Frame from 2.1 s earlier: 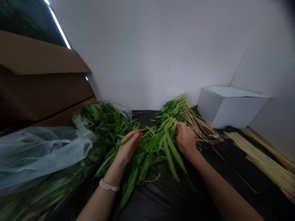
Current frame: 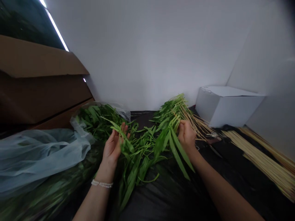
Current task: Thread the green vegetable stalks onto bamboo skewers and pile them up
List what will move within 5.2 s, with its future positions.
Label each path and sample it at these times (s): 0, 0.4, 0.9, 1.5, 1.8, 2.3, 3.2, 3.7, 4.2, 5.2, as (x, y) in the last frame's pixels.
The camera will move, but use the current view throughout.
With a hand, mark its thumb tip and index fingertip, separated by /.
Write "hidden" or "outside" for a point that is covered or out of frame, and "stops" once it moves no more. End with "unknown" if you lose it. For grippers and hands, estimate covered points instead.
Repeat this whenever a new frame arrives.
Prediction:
bamboo skewer with leafy stalks: (185, 126) (171, 138) (173, 142) (171, 140) (171, 140) (170, 143) (174, 144) (175, 147) (175, 147) (176, 151)
leafy green vegetable stalk: (121, 134) (136, 147) (140, 151) (145, 159) (145, 160) (146, 161) hidden hidden hidden hidden
leafy green vegetable stalk: hidden hidden hidden hidden hidden (134, 152) (136, 154) (136, 156) (137, 156) (143, 157)
left hand: (117, 128)/(120, 127) (134, 133)/(132, 133) (138, 135)/(137, 131) (147, 142)/(148, 138) (141, 137)/(142, 135) (137, 135)/(137, 133) (139, 136)/(138, 134) (139, 136)/(137, 134) (139, 136)/(137, 135) (146, 139)/(143, 140)
right hand: (180, 125)/(176, 124) (164, 139)/(159, 137) (162, 141)/(157, 137) (161, 142)/(155, 140) (161, 143)/(155, 142) (161, 143)/(156, 140) (161, 143)/(155, 139) (161, 145)/(155, 139) (160, 144)/(155, 140) (158, 147)/(154, 142)

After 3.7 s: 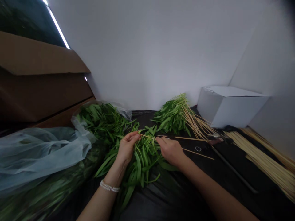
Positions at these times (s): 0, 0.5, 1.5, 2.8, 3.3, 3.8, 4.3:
leafy green vegetable stalk: (138, 155) (138, 156) (145, 156) (149, 152) hidden hidden hidden
leafy green vegetable stalk: hidden hidden hidden (131, 141) (138, 148) stops
left hand: (140, 135)/(138, 133) (140, 135)/(138, 134) (148, 139)/(144, 139) (127, 128)/(126, 129) (140, 135)/(139, 133) (140, 135)/(138, 132) (141, 136)/(140, 133)

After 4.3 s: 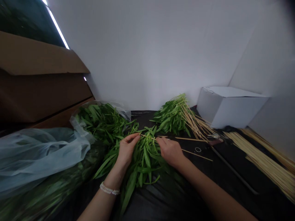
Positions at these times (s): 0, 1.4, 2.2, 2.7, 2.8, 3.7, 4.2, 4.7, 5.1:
bamboo skewer with leafy stalks: (176, 147) (175, 148) (180, 120) (194, 120) (195, 121) (198, 122) hidden hidden hidden
leafy green vegetable stalk: (138, 149) (143, 155) (146, 107) hidden hidden hidden hidden hidden hidden
left hand: (141, 137)/(140, 134) (151, 145)/(149, 139) (141, 138)/(143, 133) (141, 138)/(144, 134) (141, 138)/(144, 134) (151, 147)/(152, 146) (156, 160)/(157, 161) (150, 149)/(150, 150) (154, 151)/(154, 151)
right hand: (162, 144)/(157, 141) (159, 144)/(155, 142) (184, 125)/(182, 125) (199, 128)/(196, 119) (199, 129)/(196, 119) (178, 136)/(178, 138) (179, 135)/(176, 135) (169, 139)/(165, 139) (170, 139)/(166, 138)

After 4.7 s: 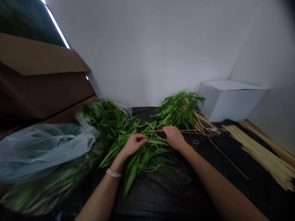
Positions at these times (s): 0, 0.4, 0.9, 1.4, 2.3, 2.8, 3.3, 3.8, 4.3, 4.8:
thin bamboo skewer: (179, 131) (178, 129) (180, 135) (180, 135) (178, 136) (174, 135) (172, 135) (172, 136) stops
leafy green vegetable stalk: hidden hidden hidden (141, 144) (136, 141) (134, 141) (135, 143) (137, 144) (138, 144) (140, 145)
left hand: (149, 140)/(149, 142) (153, 142)/(153, 142) (149, 141)/(149, 136) (148, 138)/(150, 139) (134, 128)/(134, 127) (136, 128)/(136, 124) (137, 127)/(137, 124) (142, 129)/(143, 127) (142, 131)/(142, 129) (144, 131)/(144, 130)
right hand: (168, 132)/(164, 132) (168, 132)/(165, 131) (168, 132)/(163, 129) (164, 132)/(161, 130) (163, 134)/(161, 135) (162, 132)/(159, 129) (161, 134)/(156, 129) (160, 135)/(155, 130) (160, 136)/(154, 131) (160, 137)/(153, 132)

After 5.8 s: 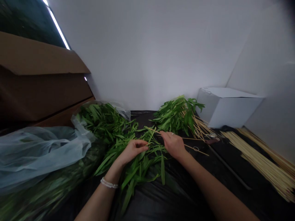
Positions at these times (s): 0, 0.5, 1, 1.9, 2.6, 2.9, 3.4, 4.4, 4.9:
thin bamboo skewer: (177, 141) (178, 136) (176, 137) (172, 140) (171, 143) (171, 145) (172, 145) stops
leafy green vegetable stalk: (149, 145) (166, 125) (173, 140) (157, 145) (149, 153) (147, 155) (147, 156) (148, 160) (148, 161)
leafy green vegetable stalk: hidden hidden hidden (142, 134) (137, 145) (138, 146) (138, 146) (139, 147) (140, 148)
left hand: (149, 147)/(150, 144) (138, 135)/(140, 135) (139, 147)/(138, 146) (139, 137)/(138, 133) (139, 135)/(139, 133) (140, 136)/(140, 134) (140, 136)/(140, 134) (141, 138)/(140, 137) (143, 139)/(142, 137)
right hand: (165, 136)/(161, 133) (170, 131)/(167, 128) (167, 133)/(163, 132) (163, 139)/(158, 134) (160, 141)/(156, 137) (160, 143)/(154, 138) (160, 143)/(154, 138) (159, 145)/(153, 140) (159, 145)/(153, 141)

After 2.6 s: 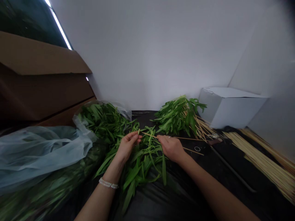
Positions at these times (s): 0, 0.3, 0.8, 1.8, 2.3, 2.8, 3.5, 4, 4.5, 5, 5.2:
thin bamboo skewer: (172, 144) (173, 145) (173, 146) (174, 147) (174, 148) (174, 148) (177, 142) stops
leafy green vegetable stalk: (150, 153) (148, 156) (148, 156) (149, 160) (149, 161) (148, 162) (156, 144) (155, 145) (156, 141) (166, 145) (161, 146)
leafy green vegetable stalk: (138, 145) (139, 146) (139, 146) (141, 147) (141, 148) (144, 153) (148, 142) stops
leafy green vegetable stalk: hidden hidden hidden hidden hidden hidden hidden hidden hidden (133, 150) (139, 153)
left hand: (140, 135)/(140, 133) (142, 136)/(142, 134) (142, 136)/(141, 134) (143, 138)/(142, 137) (144, 139)/(143, 137) (147, 140)/(146, 139) (144, 143)/(147, 142) (141, 145)/(142, 141) (147, 157)/(145, 155) (135, 131)/(137, 131) (141, 138)/(144, 136)
right hand: (162, 141)/(157, 137) (161, 143)/(156, 138) (161, 143)/(156, 138) (160, 145)/(155, 140) (160, 145)/(155, 141) (160, 144)/(155, 140) (166, 136)/(163, 132) (166, 136)/(163, 133) (167, 134)/(164, 131) stops

